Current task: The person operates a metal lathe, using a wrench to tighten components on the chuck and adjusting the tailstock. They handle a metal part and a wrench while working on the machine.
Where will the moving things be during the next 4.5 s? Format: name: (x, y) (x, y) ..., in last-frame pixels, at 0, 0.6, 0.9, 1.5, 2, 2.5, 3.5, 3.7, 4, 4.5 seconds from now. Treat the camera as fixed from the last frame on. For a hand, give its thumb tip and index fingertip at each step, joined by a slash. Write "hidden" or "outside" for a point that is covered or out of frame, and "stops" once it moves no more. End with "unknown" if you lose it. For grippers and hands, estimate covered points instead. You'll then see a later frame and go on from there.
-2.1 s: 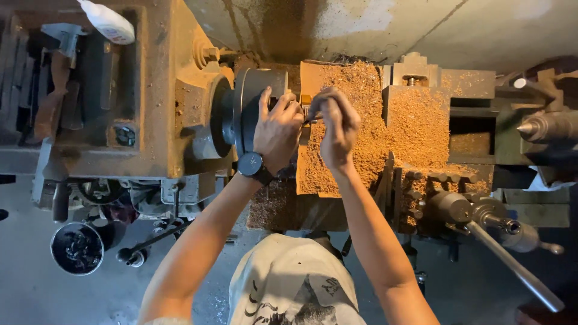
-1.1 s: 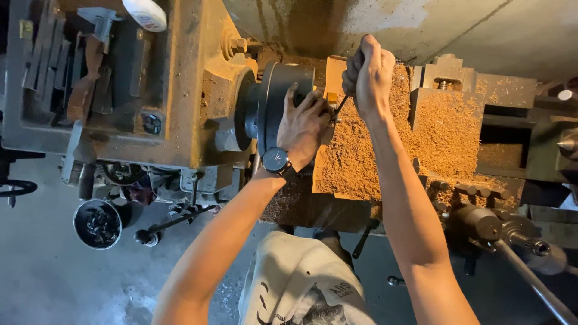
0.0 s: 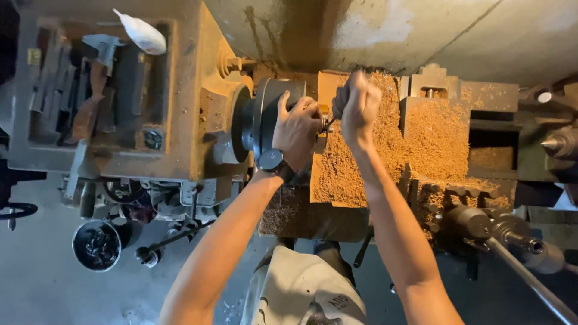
small metal hex wrench: (333, 120) (332, 113) (333, 113) (336, 117) (335, 114) (336, 117) (302, 199) (304, 200) (299, 211) (313, 208)
left hand: (315, 127)/(321, 131) (321, 125)/(321, 123) (318, 123)/(321, 124) (331, 109)/(324, 122) (324, 110)/(323, 112) (323, 114)/(326, 111) (286, 66)/(270, 77) (274, 81)/(273, 81) (280, 73)/(275, 76) (266, 90)/(260, 93)
right hand: (360, 71)/(357, 99) (354, 101)/(344, 114) (360, 94)/(353, 120) (361, 98)/(353, 122) (359, 95)/(352, 119) (359, 100)/(347, 123) (306, 163)/(305, 167) (309, 161)/(306, 165) (306, 165)/(302, 171) (315, 166)/(310, 173)

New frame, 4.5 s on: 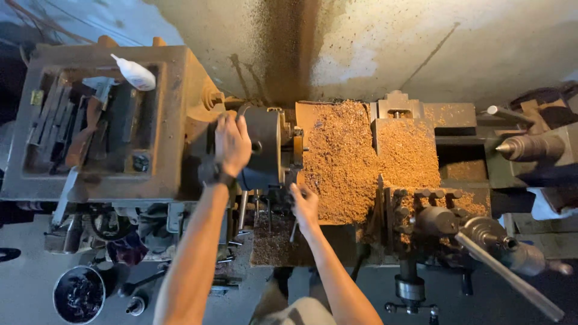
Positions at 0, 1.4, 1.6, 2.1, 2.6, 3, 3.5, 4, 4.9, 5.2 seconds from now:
small metal hex wrench: (294, 227) (267, 227) (269, 230) (268, 233) (270, 233) (274, 209) (311, 220) (325, 214) (320, 211) (319, 211)
tiny dark set screw: hidden hidden hidden hidden hidden (167, 176) (284, 214) (290, 198) stops
left hand: (243, 120)/(239, 123) (145, 165)/(146, 161) (144, 166)/(148, 159) (133, 161)/(132, 155) (143, 165)/(144, 162) (168, 181)/(171, 175) (279, 215)/(286, 215) (282, 197)/(286, 192) (290, 200)/(296, 199) (288, 201)/(291, 197)
right hand: (294, 188)/(290, 194) (265, 189)/(268, 204) (266, 192)/(267, 202) (264, 194)/(265, 205) (265, 195)/(267, 207) (258, 205)/(257, 199) (294, 217)/(294, 214) (308, 204)/(307, 199) (300, 202)/(299, 198) (299, 203)/(299, 200)

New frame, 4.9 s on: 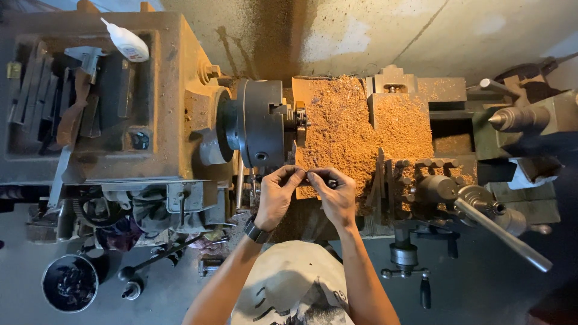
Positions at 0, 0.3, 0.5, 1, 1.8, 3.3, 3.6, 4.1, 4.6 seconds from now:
small metal hex wrench: (331, 183) (330, 183) (325, 183) (316, 155) (303, 110) (303, 109) (307, 110) stops
left hand: (301, 174)/(307, 172) (300, 174)/(302, 171) (299, 179)/(301, 166) (293, 130)/(292, 126) (291, 128)/(292, 120) (294, 125)/(294, 122) (292, 123)/(295, 115) (294, 121)/(298, 115) (299, 112)/(295, 113)
right hand: (311, 175)/(309, 172) (310, 176)/(309, 174) (308, 175)/(310, 172) (361, 127)/(348, 143) (325, 69)/(325, 100) (324, 87)/(323, 115) (322, 92)/(322, 119) (320, 87)/(322, 112) (388, 113)/(376, 130)

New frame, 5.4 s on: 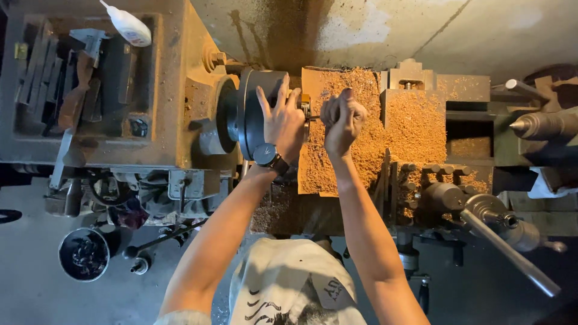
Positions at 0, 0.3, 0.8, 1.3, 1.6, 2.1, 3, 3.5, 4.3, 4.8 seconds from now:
small metal hex wrench: (317, 117) (304, 111) (308, 110) (316, 193) (290, 182) (282, 189) (297, 205) (291, 206) stops
round steel lathe chuck: (263, 114) (263, 114) (263, 114) (273, 117) (268, 128) (261, 126) (275, 116) stops
left hand: (298, 121)/(297, 117) (300, 119)/(302, 113) (296, 113)/(298, 116) (277, 84)/(265, 77) (269, 77)/(262, 81) (253, 76)/(252, 77) (199, 155)/(187, 145) (146, 135)/(147, 131) (135, 130)/(137, 124) (159, 133)/(160, 130)
right hand: (350, 94)/(338, 120) (311, 97)/(314, 123) (322, 90)/(319, 119) (319, 153)/(320, 156) (295, 159)/(293, 160) (293, 152)/(296, 150) (303, 164)/(301, 169) (296, 166)/(294, 171) (291, 170)/(291, 174) (293, 172)/(292, 176)

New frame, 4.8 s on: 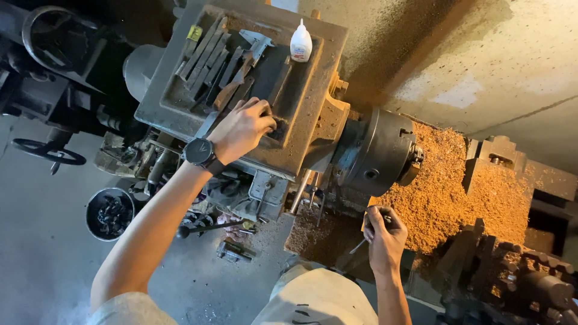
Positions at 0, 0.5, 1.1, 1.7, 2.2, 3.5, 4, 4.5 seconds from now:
small metal hex wrench: (360, 244) (358, 244) (410, 243) (429, 243) (413, 242) (416, 230) (436, 161) (404, 153)
tiny dark set screw: hidden (276, 126) (385, 224) (387, 219) (391, 224) (401, 210) hidden hidden
left hand: (269, 129)/(270, 127) (273, 130)/(271, 125) (382, 222)/(381, 225) (382, 217)/(385, 212) (386, 224)/(389, 222) (391, 217)/(396, 208) (397, 155)/(400, 151) (399, 157)/(406, 148)
right hand: (373, 209)/(368, 212) (370, 209)/(366, 212) (387, 230)/(390, 228) (412, 229)/(408, 226) (398, 229)/(396, 226) (402, 219)/(406, 214) (491, 151)/(467, 169) (427, 149)/(419, 155)

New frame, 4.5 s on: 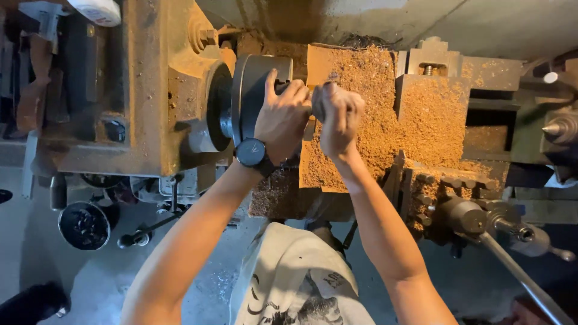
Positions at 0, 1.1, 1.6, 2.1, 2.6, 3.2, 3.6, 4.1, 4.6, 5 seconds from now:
small metal hex wrench: (312, 107) (324, 91) (322, 93) (324, 93) (327, 94) (324, 94) (368, 93) hidden hidden hidden
long steel tool post lever: (524, 278) (524, 278) (524, 278) (524, 278) (524, 278) (524, 278) (524, 278) (524, 278) (524, 278) (506, 290)
left hand: (307, 115)/(313, 100) (304, 114)/(308, 110) (309, 96)/(307, 97) (309, 89)/(306, 87) (309, 92)/(307, 90) (309, 88)/(305, 84) (315, 95)/(312, 89) (118, 221)/(125, 217) (271, 229)/(274, 225) (370, 227)/(370, 194)
right hand: (333, 96)/(331, 104) (345, 37)/(338, 45) (344, 50)/(338, 88) (347, 44)/(347, 82) (350, 47)/(343, 85) (349, 47)/(343, 84) (437, 69)/(398, 108) (70, 148)/(64, 131) (351, 248)/(353, 242) outside

